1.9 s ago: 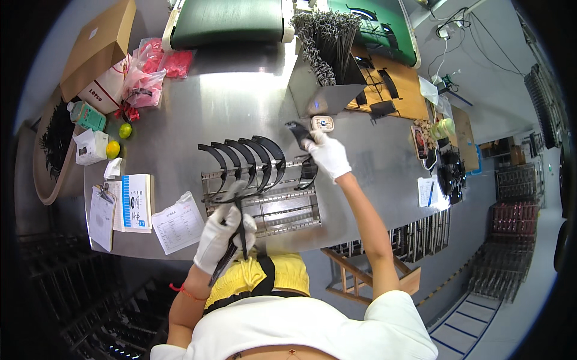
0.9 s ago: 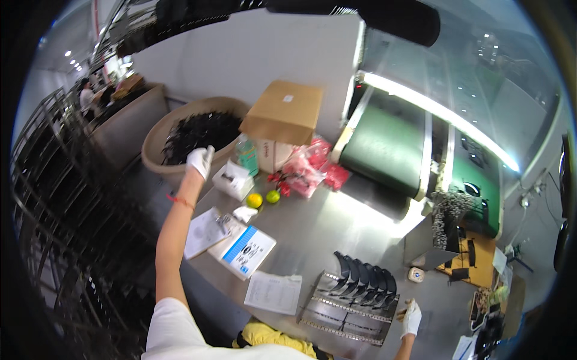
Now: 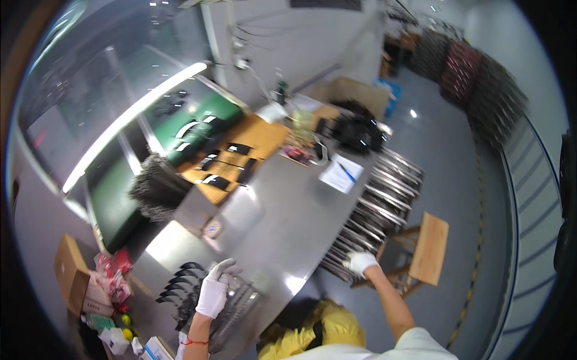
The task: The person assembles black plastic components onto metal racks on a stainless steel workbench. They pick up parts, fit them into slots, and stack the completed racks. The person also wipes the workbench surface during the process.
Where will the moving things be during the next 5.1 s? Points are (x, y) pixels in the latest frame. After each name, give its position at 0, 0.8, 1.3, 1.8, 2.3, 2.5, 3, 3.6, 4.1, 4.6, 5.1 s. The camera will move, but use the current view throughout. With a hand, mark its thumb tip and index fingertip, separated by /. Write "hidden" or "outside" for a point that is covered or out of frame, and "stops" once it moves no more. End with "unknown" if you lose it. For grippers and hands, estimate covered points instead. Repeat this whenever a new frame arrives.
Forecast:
metal slotted rack: hidden (357, 248) (356, 258) (388, 264) (335, 239) (294, 233) (287, 220) (293, 216) stops
black cross-and-ring plastic runner: hidden hidden hidden (207, 141) (207, 141) (207, 141) (207, 141) (221, 174) (239, 210) (194, 272) (218, 287)
dark curved visor lens: hidden hidden hidden (221, 127) (221, 127) (221, 127) (221, 127) (235, 146) (252, 168) (267, 208) (271, 232)
dark curved visor lens: hidden hidden hidden (194, 131) (194, 131) (194, 131) (194, 131) (200, 159) (209, 193) (185, 228) (202, 240)
dark curved visor lens: hidden hidden hidden hidden (195, 159) (195, 159) (195, 159) (198, 194) (206, 241) (165, 294) (179, 302)
dark curved visor lens: hidden hidden hidden hidden hidden hidden (218, 152) (218, 152) (287, 222) (235, 308) (250, 326)
left hand: (227, 276)/(233, 263) (326, 266)/(327, 253) (302, 293)/(301, 271) (353, 271)/(351, 253) (329, 255)/(325, 252) (295, 250)/(290, 245) (289, 236)/(285, 233) (294, 233)/(290, 231) (250, 213)/(237, 212) (185, 261)/(180, 241) (211, 288)/(193, 272)
right hand: (343, 263)/(350, 259) (354, 272)/(358, 266) (349, 264)/(352, 263) (391, 272)/(398, 271) (347, 238)/(348, 238) (315, 201)/(316, 198) (265, 143)/(263, 137) (223, 122)/(225, 109) (258, 180)/(253, 171) (275, 220)/(265, 208) (279, 237)/(270, 232)

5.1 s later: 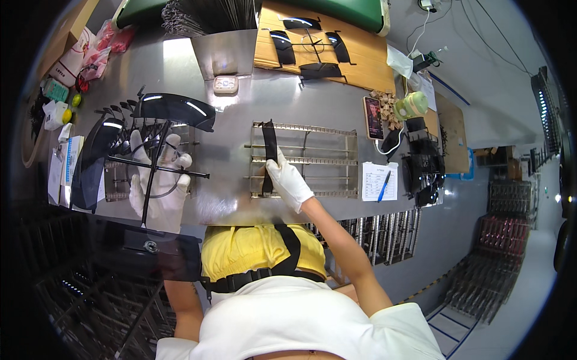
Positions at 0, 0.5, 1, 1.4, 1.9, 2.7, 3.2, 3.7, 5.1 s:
black cross-and-ring plastic runner: (154, 167) (168, 166) (118, 191) (158, 186) (127, 213) (162, 190) (169, 189) (264, 161) hidden
black cross-and-ring plastic runner: (312, 44) (312, 44) (312, 44) (312, 44) (312, 44) (312, 44) (312, 44) (312, 44) (233, 117)
dark curved visor lens: (270, 155) (260, 164) stops
dark curved visor lens: (176, 110) (214, 117) (275, 150) (268, 154) (295, 152) stops
dark curved visor lens: (93, 162) (111, 136) (100, 156) (143, 130) (288, 115) (298, 144) stops
dark curved visor lens: (144, 250) (133, 255) (90, 302) (92, 241) (132, 210) (221, 156) (281, 151) (284, 162) (284, 162)
dark curved visor lens: (338, 47) (338, 47) (338, 47) (338, 47) (338, 47) (338, 47) (338, 47) (338, 47) (287, 121)
dark curved visor lens: (302, 23) (302, 23) (302, 23) (302, 23) (302, 23) (302, 23) (302, 23) (302, 23) (213, 60)
dark curved visor lens: (283, 48) (283, 48) (283, 48) (283, 48) (283, 48) (283, 48) (283, 48) (283, 48) (164, 125)
dark curved visor lens: (320, 70) (320, 70) (320, 70) (320, 70) (320, 70) (320, 70) (320, 70) (320, 70) (255, 193)
left hand: (134, 178)/(140, 130) (144, 169)/(167, 129) (96, 189)/(134, 147) (129, 168)/(174, 150) (134, 193)/(157, 169) (176, 157)/(160, 146) (147, 197)/(145, 188) (272, 180)/(253, 149) (295, 117)/(268, 82)
right hand: (270, 168)/(270, 152) (237, 143)/(252, 90) (275, 158)/(277, 138) (263, 164)/(269, 142) (279, 137)/(277, 112) (227, 189)/(224, 137) (280, 177)/(283, 176) (287, 180)/(277, 180) (316, 151)/(328, 108)

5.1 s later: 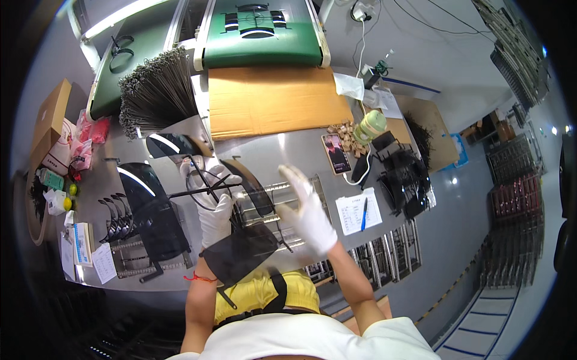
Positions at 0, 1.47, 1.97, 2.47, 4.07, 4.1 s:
black cross-and-ring plastic runner: (209, 189) (169, 245) (167, 260) (122, 295) (193, 234) (208, 232)
dark curved visor lens: (250, 186) hidden (249, 224) (249, 224) hidden hidden
dark curved visor lens: (176, 146) (225, 199) (252, 214) (257, 222) hidden hidden
dark curved visor lens: (151, 209) (121, 258) (156, 212) (268, 184) hidden hidden
dark curved visor lens: (240, 254) hidden (109, 281) hidden (259, 214) (259, 214)
left hand: (235, 196)/(213, 167) (158, 250)/(178, 231) (142, 246)/(183, 244) (124, 284)/(121, 266) (181, 242)/(170, 233) (201, 241)/(186, 231)
right hand: (264, 216)/(266, 175) (252, 217)/(232, 209) (244, 227)/(251, 197) (265, 201)/(262, 177) (251, 229)/(250, 206) (250, 235)/(246, 217)

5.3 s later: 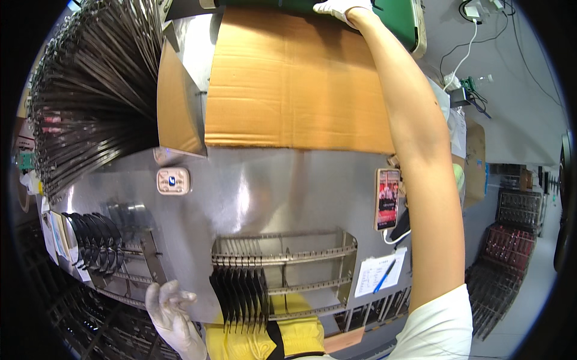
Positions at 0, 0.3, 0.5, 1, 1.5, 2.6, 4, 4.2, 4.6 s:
black cross-and-ring plastic runner: hidden (462, 236) (332, 232) outside outside hidden outside outside outside
dark curved visor lens: (397, 337) (284, 256) (274, 321) outside outside hidden hidden hidden hidden
dark curved visor lens: hidden (399, 90) (398, 254) (143, 321) (171, 357) (281, 265) hidden hidden hidden
dark curved visor lens: hidden hidden (356, 121) outside hidden outside (283, 270) (281, 274) hidden
dark curved visor lens: hidden (262, 24) (187, 185) outside outside (105, 358) outside (151, 355) (217, 354)
left hand: (179, 311)/(153, 277) (192, 300)/(184, 276) (232, 313)/(226, 267) outside/(185, 333) outside/(125, 347) outside/(154, 346) outside outside outside
right hand: (314, 13)/outside (317, 98)/(330, 57) (285, 324)/(296, 290) (256, 324)/(279, 297) (282, 295)/(281, 277) (278, 283)/(282, 266) (283, 294)/(286, 286) (276, 297)/(284, 281) (260, 349)/(242, 346)

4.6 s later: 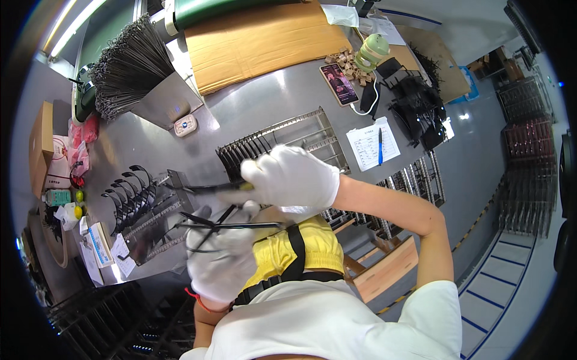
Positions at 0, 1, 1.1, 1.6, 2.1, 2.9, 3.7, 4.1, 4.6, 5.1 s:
black cross-and-ring plastic runner: (216, 226) (217, 181) (185, 207) (181, 192) (275, 160) hidden hidden hidden hidden hidden
black cross-and-ring plastic runner: hidden hidden hidden hidden hidden (424, 113) (265, 141) (191, 161) (233, 175) (167, 219)
dark curved visor lens: (150, 222) (240, 157) (286, 134) (283, 163) hidden hidden hidden hidden hidden hidden
dark curved visor lens: hidden hidden hidden hidden hidden (437, 129) (323, 112) (290, 145) (289, 152) (287, 159)
dark curved visor lens: hidden hidden hidden hidden hidden hidden (264, 67) (210, 100) (265, 105) (303, 141)
dark curved visor lens: hidden hidden hidden hidden hidden hidden (228, 150) (125, 166) (171, 138) (154, 146)
dark curved visor lens: hidden hidden hidden hidden hidden hidden (310, 227) (209, 240) (204, 244) (141, 268)
left hand: (189, 225)/(217, 203) (221, 197)/(221, 171) (214, 205)/(181, 181) (178, 203)/(158, 197) (275, 170)/(263, 157) (266, 165)/(247, 130) (317, 139)/(282, 100) (172, 161)/(179, 119) (203, 170)/(246, 131) (121, 208)/(160, 177)
right hand: (256, 181)/(231, 160) (273, 175)/(253, 147) (289, 162)/(287, 136) (288, 180)/(293, 171) (333, 172)/(312, 175) (424, 134)/(439, 145) (317, 149)/(325, 119) (296, 163)/(290, 148) (280, 139)/(277, 96) (306, 156)/(304, 146)

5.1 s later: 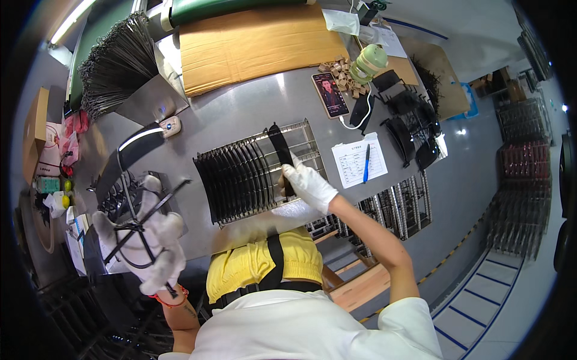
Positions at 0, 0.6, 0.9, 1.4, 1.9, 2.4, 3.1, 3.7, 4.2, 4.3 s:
black cross-and-ring plastic runner: (139, 227) (181, 215) (179, 217) (203, 229) (91, 241) (119, 221) (149, 225) hidden hidden hidden
dark curved visor lens: (282, 155) (271, 156) (271, 159) (269, 164) (268, 170) hidden hidden hidden hidden hidden
dark curved visor lens: (126, 157) (173, 152) (172, 153) (194, 142) (283, 150) (278, 157) (272, 166) hidden hidden hidden
dark curved visor lens: (108, 279) (114, 235) (111, 235) (121, 221) (159, 199) (193, 182) (281, 156) (283, 168) stops
left hand: (94, 220)/(127, 194) (149, 185)/(208, 187) (148, 186)/(207, 188) (171, 183)/(239, 208) (78, 241)/(90, 199) (133, 192)/(90, 189) (179, 223)/(126, 207) (291, 232)/(274, 186) (250, 208)/(241, 161) (251, 208)/(244, 162)
right hand: (285, 170)/(285, 159) (278, 174)/(288, 150) (277, 178)/(291, 152) (254, 170)/(237, 129) (287, 168)/(288, 150) (248, 191)/(261, 141) (289, 178)/(293, 172) (399, 146)/(382, 141) (418, 150)/(434, 160) (417, 149)/(433, 159)

